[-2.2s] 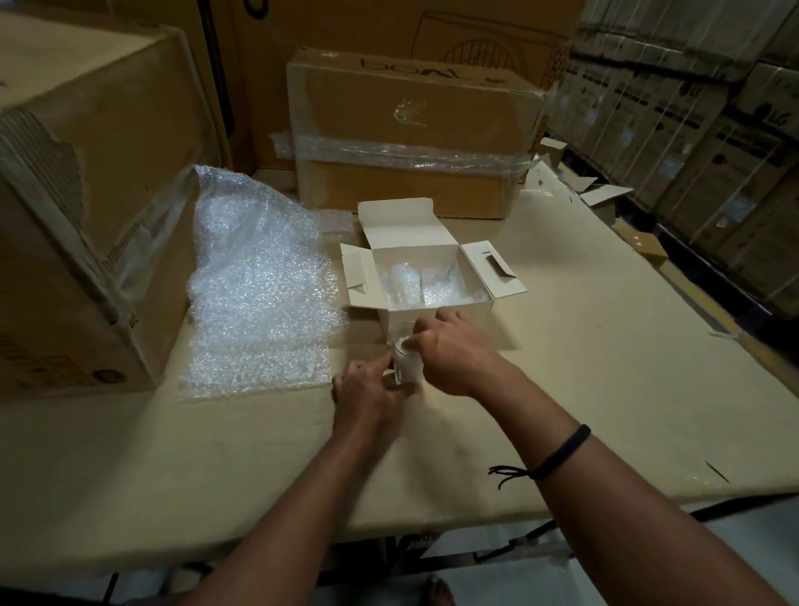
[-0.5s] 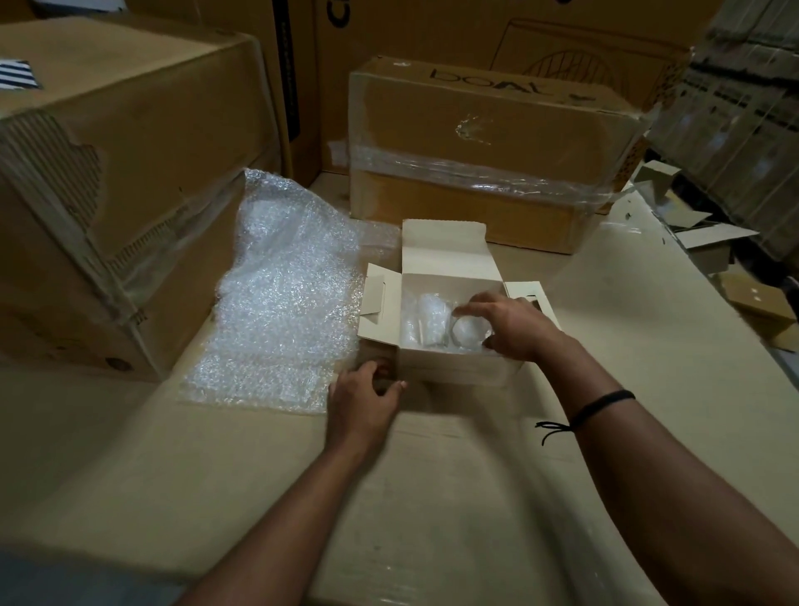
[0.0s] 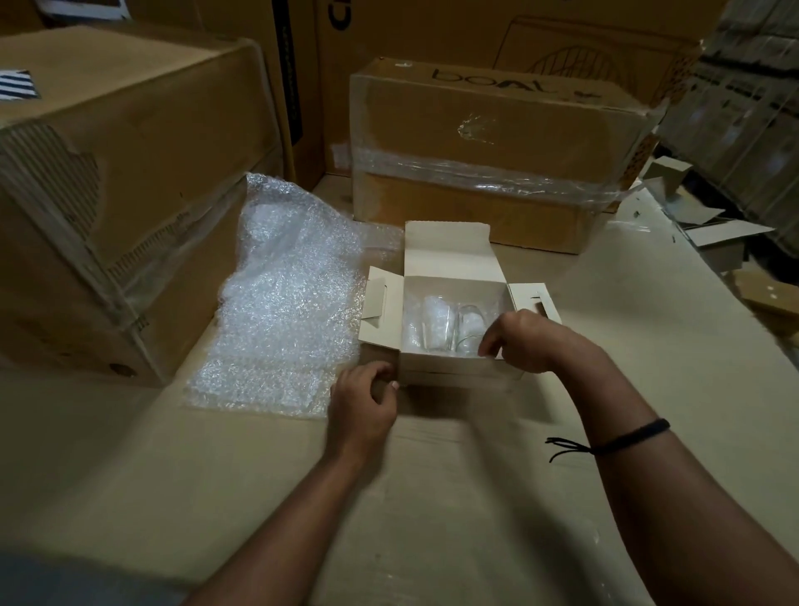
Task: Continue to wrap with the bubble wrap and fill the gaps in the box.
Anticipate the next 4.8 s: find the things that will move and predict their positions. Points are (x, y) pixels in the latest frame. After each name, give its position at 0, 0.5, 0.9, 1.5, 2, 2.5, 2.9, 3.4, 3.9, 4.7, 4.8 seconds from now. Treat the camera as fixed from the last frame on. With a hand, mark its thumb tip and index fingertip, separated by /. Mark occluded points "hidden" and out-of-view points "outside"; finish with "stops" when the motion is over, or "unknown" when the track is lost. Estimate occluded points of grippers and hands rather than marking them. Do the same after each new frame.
bubble wrap sheet: (290, 304) (290, 304) (290, 304) (286, 304) (304, 368) (347, 434) (435, 477) (457, 461) (456, 461) (468, 460) (465, 464)
left hand: (394, 384)/(393, 369) (428, 380)/(444, 352) (333, 379)/(351, 350) (271, 324)/(277, 342) (327, 462)/(330, 456) (303, 434)/(315, 416) (424, 484)/(433, 425) (445, 491)/(440, 434) (340, 462)/(318, 451) (329, 456)/(336, 405) (324, 453)/(335, 401)
right hand: (510, 343)/(482, 353) (497, 353)/(492, 366) (495, 351)/(473, 337) (394, 425)/(397, 423) (391, 401)/(398, 428) (443, 456)/(398, 438) (575, 437)/(537, 434) (470, 447)/(493, 399) (473, 462)/(498, 413) (638, 475)/(609, 447) (649, 491)/(602, 485)

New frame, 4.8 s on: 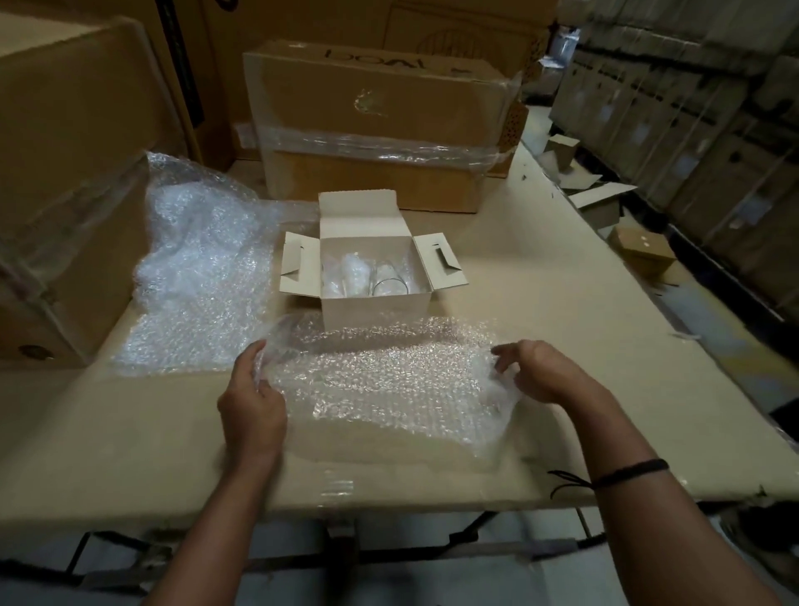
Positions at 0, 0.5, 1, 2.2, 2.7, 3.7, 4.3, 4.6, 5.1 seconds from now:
bubble wrap sheet: (387, 384) (400, 387) (430, 390) (473, 391) (441, 391) (419, 374) (403, 376) (405, 378) (394, 358)
left hand: (258, 388)/(262, 342) (271, 389)/(274, 351) (360, 431)/(380, 380) (435, 404)/(396, 372) (356, 374)/(390, 355) (326, 385)/(357, 362) (376, 390)/(375, 363) (363, 375)/(348, 351) (316, 386)/(342, 366)
right hand: (525, 372)/(493, 377) (473, 366)/(480, 342) (395, 312)/(408, 321) (456, 368)/(470, 336) (455, 342)/(465, 284) (489, 334)/(470, 322) (428, 369)/(427, 344) (453, 365)/(443, 322) (474, 379)/(454, 366)

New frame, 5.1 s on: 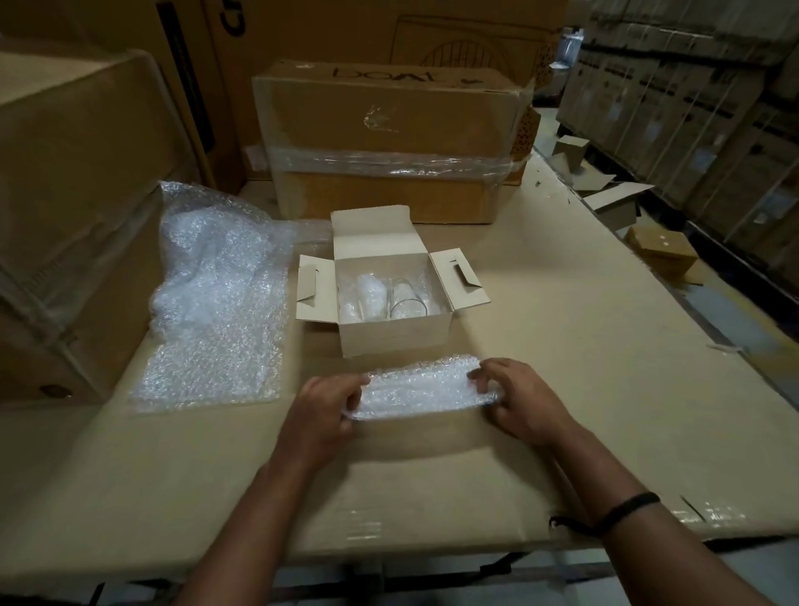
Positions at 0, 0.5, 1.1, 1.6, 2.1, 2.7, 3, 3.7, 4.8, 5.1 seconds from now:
bubble wrap sheet: (418, 389) (398, 382) (393, 391) (392, 304) (406, 310) (406, 308) (404, 314) (397, 319) (393, 317) (382, 317)
left hand: (336, 418)/(363, 396) (345, 376)/(328, 354) (355, 414)/(357, 386) (328, 322)/(338, 297) (350, 313)/(379, 300) (361, 319)/(373, 313) (360, 323)/(377, 318) (352, 335)/(356, 331) (362, 339)/(376, 333) (343, 334)/(366, 311)
right hand: (503, 406)/(481, 391) (464, 372)/(465, 358) (440, 406)/(427, 366) (442, 292)/(435, 282) (443, 295)/(428, 293) (444, 300)/(429, 286) (453, 292)/(426, 293) (451, 306)/(427, 309) (427, 333)/(403, 325) (411, 334)/(398, 315)

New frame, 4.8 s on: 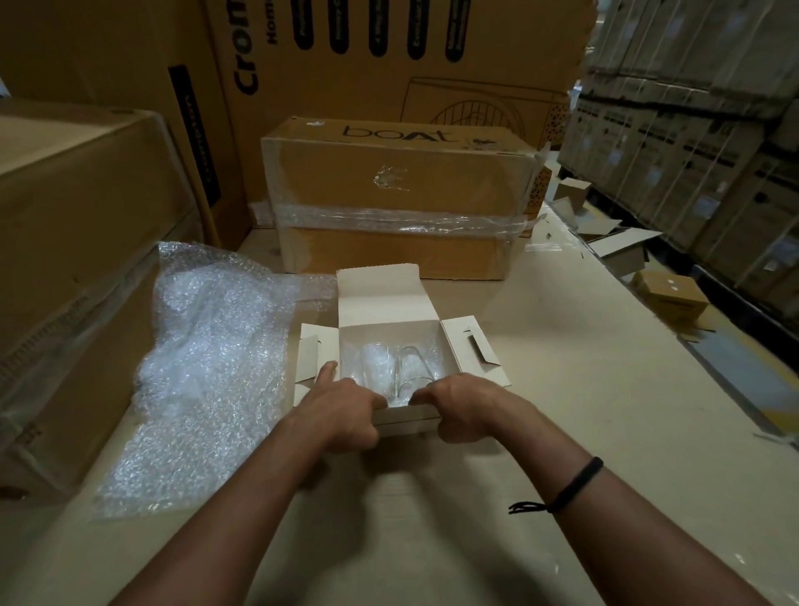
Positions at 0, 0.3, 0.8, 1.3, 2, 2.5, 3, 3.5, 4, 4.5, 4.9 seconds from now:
bubble wrap sheet: (210, 375) (210, 375) (215, 363) (214, 370) (262, 419) (268, 418) (207, 416) (263, 486) (401, 490) (405, 519) (446, 536)
left hand: (367, 429)/(383, 418) (346, 426)/(373, 396) (224, 399)/(213, 374) (193, 376)/(200, 362) (280, 543)/(305, 529) (211, 458)/(205, 452) (118, 437)/(127, 441) (168, 422)/(167, 405) (286, 519)/(276, 483) (269, 541)/(270, 502) outside/(381, 543)
right hand: (441, 424)/(413, 410) (423, 424)/(407, 398) (334, 485)/(349, 466) (341, 482)/(359, 466) (267, 455)/(286, 458) (269, 437)/(256, 424) (236, 434)/(215, 419) (329, 474)/(310, 480) (462, 438)/(456, 419) (446, 528)/(456, 457) (440, 464)/(439, 435)

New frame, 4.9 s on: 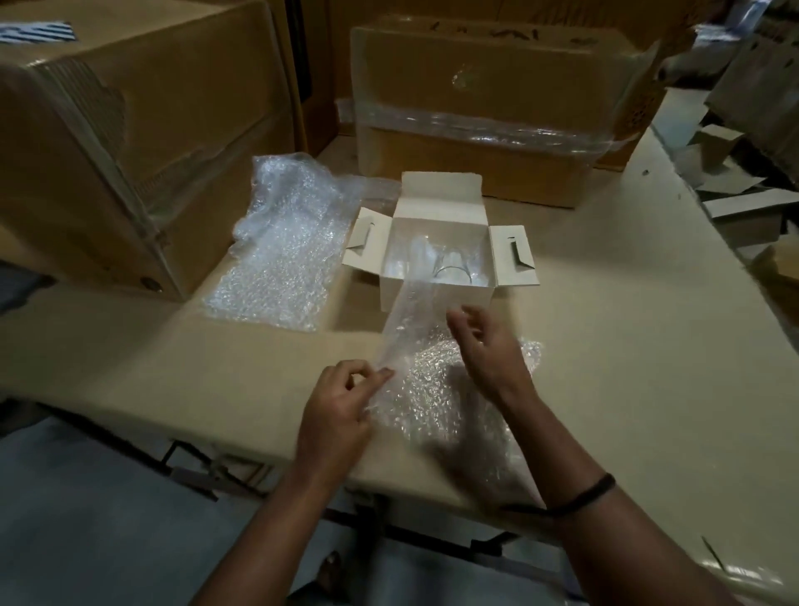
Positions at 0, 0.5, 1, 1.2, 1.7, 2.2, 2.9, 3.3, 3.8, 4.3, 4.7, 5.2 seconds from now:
bubble wrap sheet: (443, 381) (465, 384) (476, 397) (476, 396) (405, 366) (389, 367) (406, 360) (400, 365) (390, 374) (409, 379) (408, 378) (430, 294)
left hand: (350, 412)/(388, 364) (390, 427)/(412, 409) (438, 422)/(443, 393) (426, 402)/(412, 371) (346, 333)/(375, 318) (337, 325)/(363, 300) (354, 322)/(357, 288) (332, 345)/(351, 338) (354, 359)/(353, 375) (371, 382)/(369, 351) (361, 396)/(375, 346) (371, 288)/(381, 269)
right hand: (444, 309)/(456, 307) (507, 350)/(530, 323) (471, 385)/(494, 350) (473, 384)/(499, 350) (457, 291)/(481, 280) (420, 317)/(457, 281) (475, 342)/(474, 329) (445, 374)/(445, 309) (422, 362)/(422, 344) (448, 387)/(450, 350) (458, 402)/(455, 357) (475, 304)/(478, 292)

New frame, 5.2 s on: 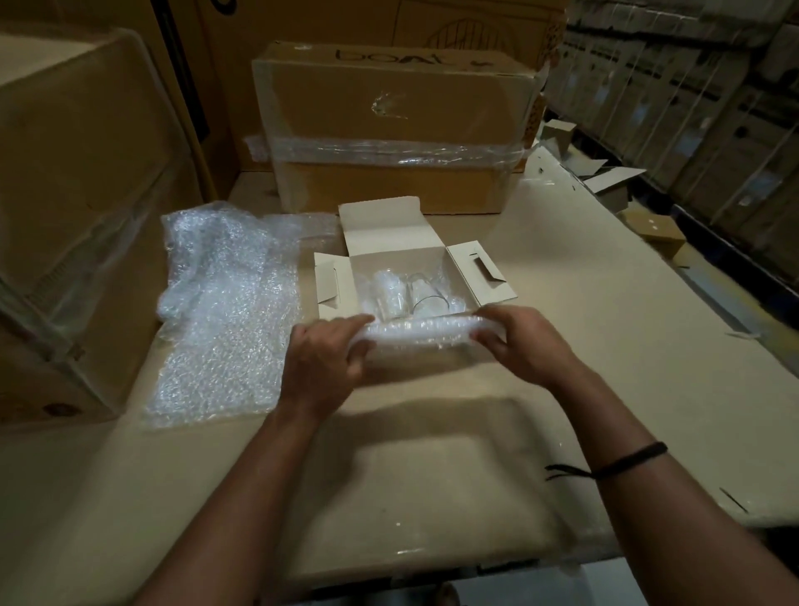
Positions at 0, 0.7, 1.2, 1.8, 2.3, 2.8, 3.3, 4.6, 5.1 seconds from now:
bubble wrap sheet: (427, 332) (406, 252) (403, 260) (407, 264) (403, 265) (403, 268) (397, 265) (393, 273) (393, 273)
bubble wrap sheet: (228, 315) (228, 315) (228, 315) (228, 315) (228, 315) (228, 315) (228, 315) (234, 309) (218, 292)
left hand: (366, 342)/(369, 318) (387, 257)/(371, 243) (383, 257)/(380, 248) (364, 269)/(383, 266) (370, 268)/(391, 252) (369, 276)/(371, 272) (369, 283)/(369, 241) (288, 395)/(275, 368) (195, 342)/(199, 354)
right hand: (474, 331)/(470, 317) (439, 240)/(442, 240) (429, 260)/(409, 252) (437, 271)/(430, 262) (427, 272)/(412, 265) (435, 289)/(431, 279) (428, 267)/(409, 262) (337, 392)/(349, 382) (336, 394)/(341, 379)

